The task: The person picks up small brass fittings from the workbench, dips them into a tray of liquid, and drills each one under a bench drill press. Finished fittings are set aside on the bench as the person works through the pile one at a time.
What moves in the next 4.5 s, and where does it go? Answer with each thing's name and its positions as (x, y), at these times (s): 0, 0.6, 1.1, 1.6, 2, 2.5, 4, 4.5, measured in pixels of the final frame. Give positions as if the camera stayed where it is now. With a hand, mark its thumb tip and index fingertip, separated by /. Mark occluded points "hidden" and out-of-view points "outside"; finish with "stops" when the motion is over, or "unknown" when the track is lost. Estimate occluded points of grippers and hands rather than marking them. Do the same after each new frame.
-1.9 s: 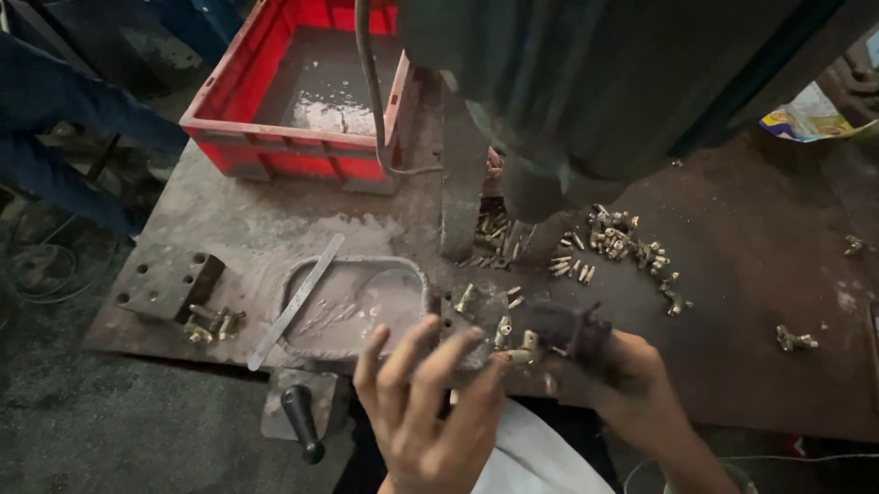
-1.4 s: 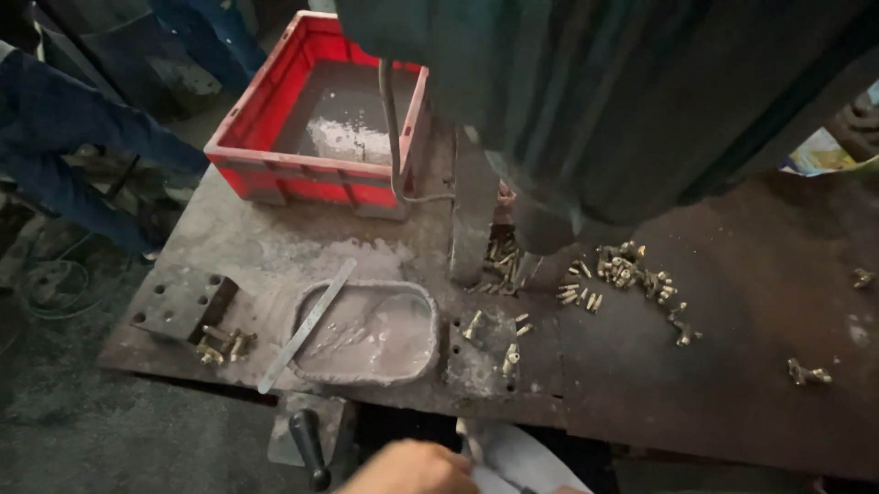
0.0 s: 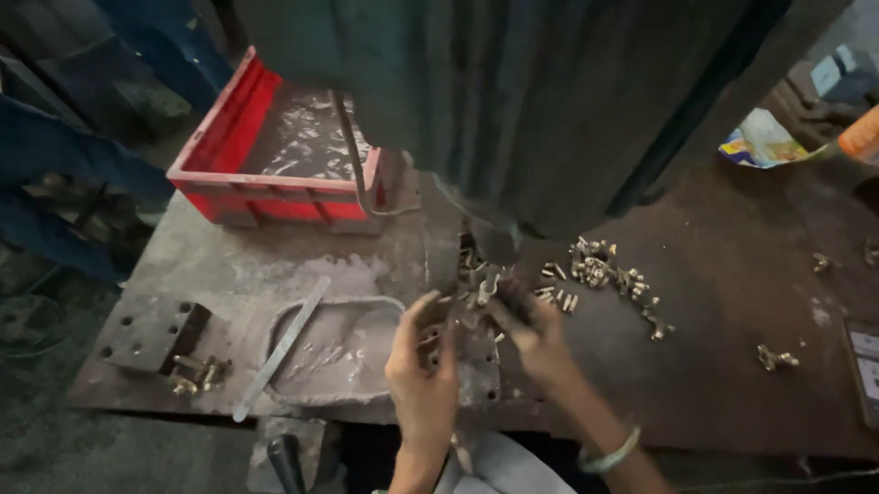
dark holding pad: (514, 298) (510, 296) (512, 301) (508, 303) (504, 304) (503, 302) (474, 289) (467, 299)
brass fitting: (486, 290) (478, 294) (478, 295) (480, 293) (480, 292) (476, 287) (451, 277) (447, 288)
left hand: (459, 334)/(434, 294) (462, 381)/(455, 333) (469, 379)/(457, 331) (466, 373)/(459, 331) (470, 368)/(463, 334) (475, 371)/(464, 332) (451, 376)/(436, 349) (444, 376)/(426, 342)
right hand: (496, 304)/(491, 296) (490, 309)/(484, 302) (485, 308)/(479, 305) (482, 312)/(477, 301) (483, 310)/(477, 301) (483, 310)/(477, 297) (453, 306)/(455, 292) (447, 306)/(445, 292)

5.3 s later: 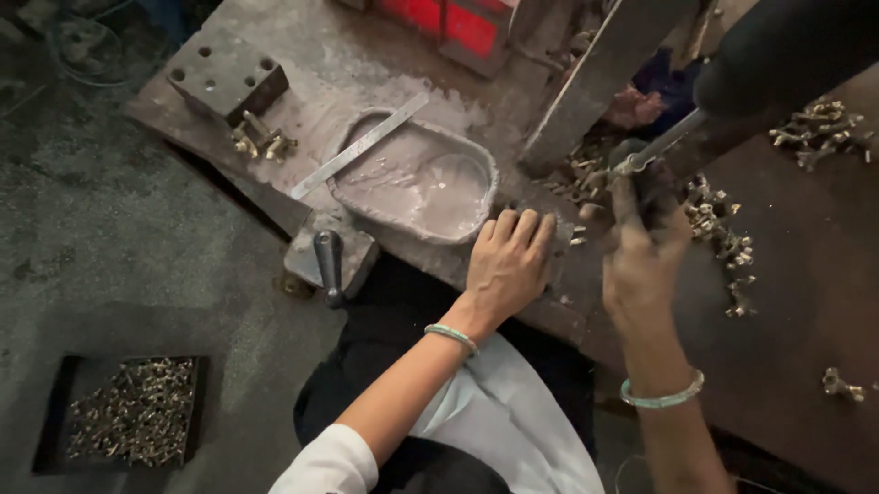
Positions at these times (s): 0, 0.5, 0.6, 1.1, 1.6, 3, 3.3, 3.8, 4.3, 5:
dark holding pad: (654, 189) (647, 200) (648, 198) (646, 193) (617, 224) (632, 261) (605, 241) (593, 254) (615, 295) (617, 289)
brass fitting: (630, 165) (627, 172) (626, 173) (622, 170) (593, 212) (535, 227) stops
brass fitting: (279, 147) (279, 147) (279, 147) (279, 147) (279, 147) (276, 143) (341, 169) (472, 233) (603, 296) (608, 281)
left hand: (547, 260)/(549, 216) (547, 260)/(549, 221) (545, 259)/(548, 230) (552, 229)/(543, 190) (538, 230)/(568, 190) (277, 142)/(264, 132) (335, 164)/(340, 153) (590, 294)/(610, 261) (606, 282)/(635, 254) (469, 219)/(482, 208)
right hand: (620, 185)/(628, 171) (615, 189)/(620, 175) (612, 192)/(619, 177) (618, 191)/(618, 172) (586, 252)/(585, 234) (606, 277)/(603, 262) (627, 244)/(612, 249) (617, 268)/(586, 252) (632, 283)/(612, 260) (629, 296)/(612, 280)

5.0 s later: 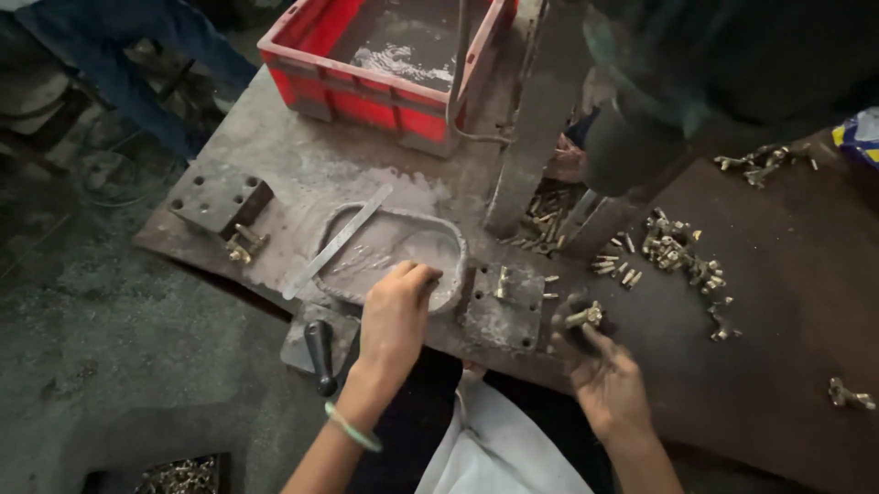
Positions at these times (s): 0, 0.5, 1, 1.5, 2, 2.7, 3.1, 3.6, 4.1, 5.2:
dark holding pad: (588, 327) (539, 326) (531, 300) (572, 259) (587, 260) (584, 256) (584, 261) (589, 252) stops
brass fitting: (585, 317) (513, 311) (510, 276) (556, 241) (568, 237) (569, 228) (566, 235) (569, 229) (573, 228) (576, 230)
left hand: (430, 290)/(440, 278) (438, 284)/(440, 270) (486, 305)/(506, 280) (475, 345)/(487, 318) (507, 320)/(514, 275) (516, 318)/(517, 272) (523, 321)/(520, 274) (521, 323)/(519, 275) (523, 319)/(523, 274) (524, 318)/(529, 274)
right hand: (599, 332)/(582, 319) (518, 332)/(514, 328) (514, 304)/(511, 292) (553, 258)/(545, 244) (561, 258)/(557, 244) stops

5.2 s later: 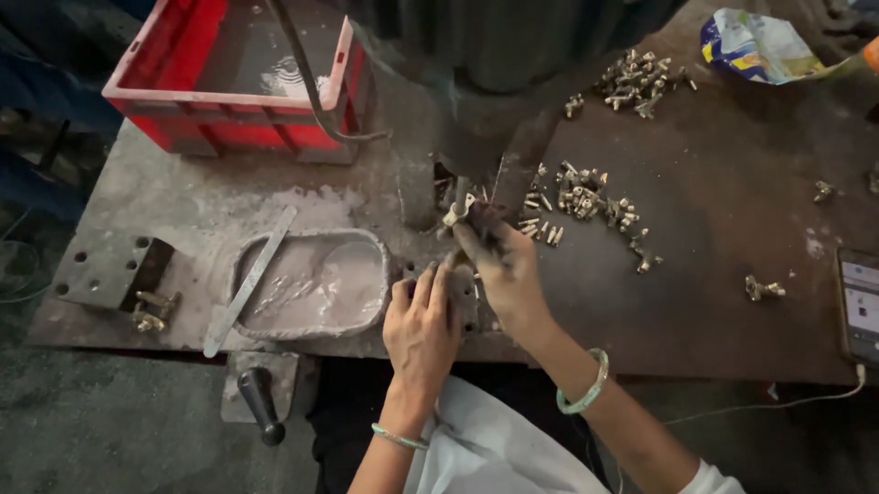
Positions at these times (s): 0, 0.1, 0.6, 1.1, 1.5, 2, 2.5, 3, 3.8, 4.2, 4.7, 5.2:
dark holding pad: (485, 226) (484, 232) (485, 221) (490, 217) (487, 209) (484, 209) (488, 210) (498, 210) (494, 212) (490, 221) (497, 222) (505, 235)
brass fitting: hidden hidden hidden hidden hidden hidden hidden hidden hidden (441, 272) (430, 310) (405, 226)
left hand: (453, 303)/(444, 260) (453, 305)/(443, 261) (454, 306)/(442, 262) (449, 309)/(435, 262) (454, 305)/(436, 260) (455, 305)/(438, 260) (455, 306)/(439, 260) (454, 298)/(440, 259) (456, 303)/(445, 264) (439, 288)/(424, 265) (432, 316)/(416, 291) (416, 255)/(391, 221)
right hand: (462, 234)/(455, 227) (463, 235)/(456, 227) (462, 235)/(455, 228) (465, 226)/(460, 212) (463, 217)/(456, 200) (463, 219)/(454, 196) (466, 219)/(459, 206) (474, 217)/(466, 206) (467, 224)/(461, 210) (470, 227)/(466, 213) (474, 230)/(463, 220) (485, 244)/(475, 226)

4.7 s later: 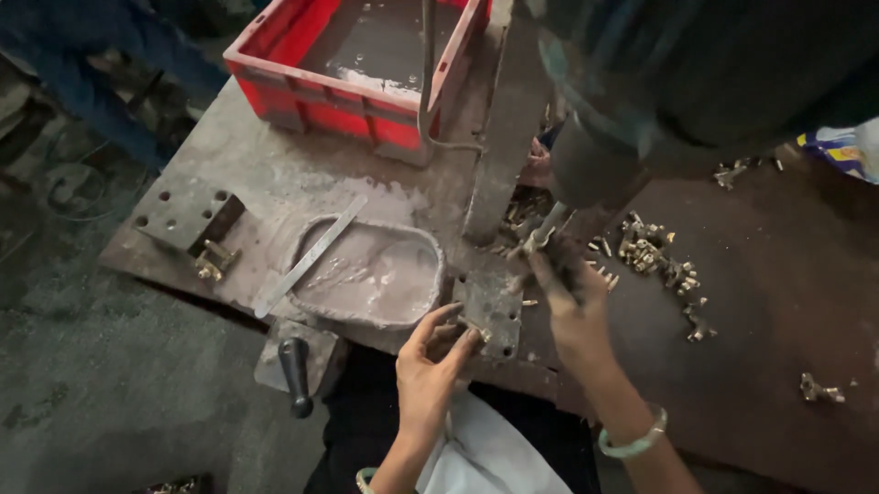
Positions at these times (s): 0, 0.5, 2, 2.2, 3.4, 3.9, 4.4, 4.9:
dark holding pad: (560, 261) (559, 275) (544, 344) (568, 357) (553, 308) (543, 323) (553, 329) (556, 335)
brass fitting: (475, 329) (529, 246) (309, 184) (292, 197) stops
brass fitting: (536, 240) hidden (496, 300) stops
brass fitting: (209, 269) (209, 269) (209, 269) (245, 280) (428, 334) (490, 332) (552, 330) (559, 339)
left hand: (473, 336)/(462, 308) (506, 274)/(500, 237) (302, 174)/(297, 174) (226, 223)/(215, 227) (402, 326)/(412, 320) (513, 379)/(529, 348) (531, 343)/(544, 323) (519, 356)/(524, 342)
right hand: (535, 263)/(526, 251) (537, 279)/(531, 259) (526, 360)/(522, 352) (551, 369)/(546, 359) (567, 313)/(554, 297) (565, 325)/(544, 308) (569, 323)/(551, 314) (584, 332)/(546, 319)

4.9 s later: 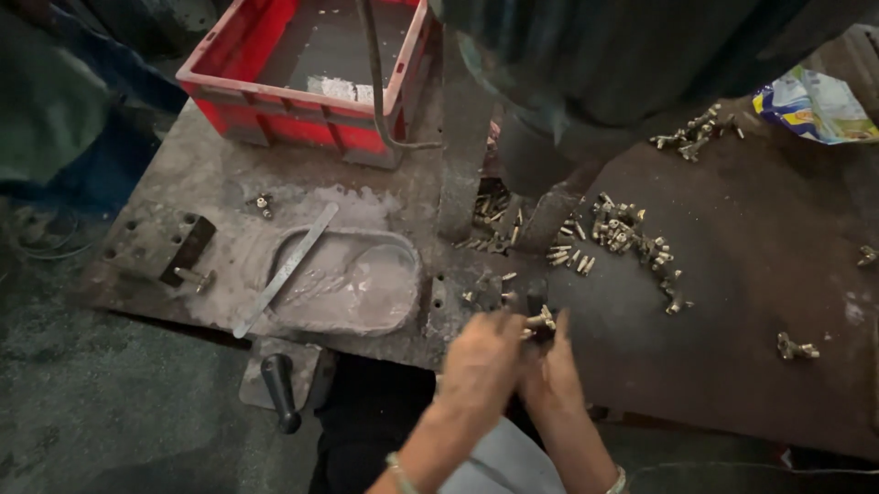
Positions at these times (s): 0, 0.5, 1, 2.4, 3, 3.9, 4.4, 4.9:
dark holding pad: (538, 318) (604, 316) (590, 305) (474, 307) (485, 326) (486, 332) (477, 293) (524, 264)
brass fitting: (540, 322) (606, 316) (594, 307) (443, 302) (458, 326) (462, 331) (448, 291) (502, 251)
left hand: (501, 343)/(505, 328) (120, 298)/(75, 272) (103, 337)/(86, 332) (418, 301)/(421, 281) (386, 281)/(392, 274) (394, 277)/(399, 265) (411, 281)/(417, 269) (479, 276)/(481, 238)
right hand: (565, 313)/(528, 304) (638, 311)/(618, 302) (608, 310)/(595, 298) (456, 326)/(460, 322) (469, 343)/(473, 343) (469, 347)/(469, 346) (462, 307)/(467, 304) (498, 274)/(491, 260)

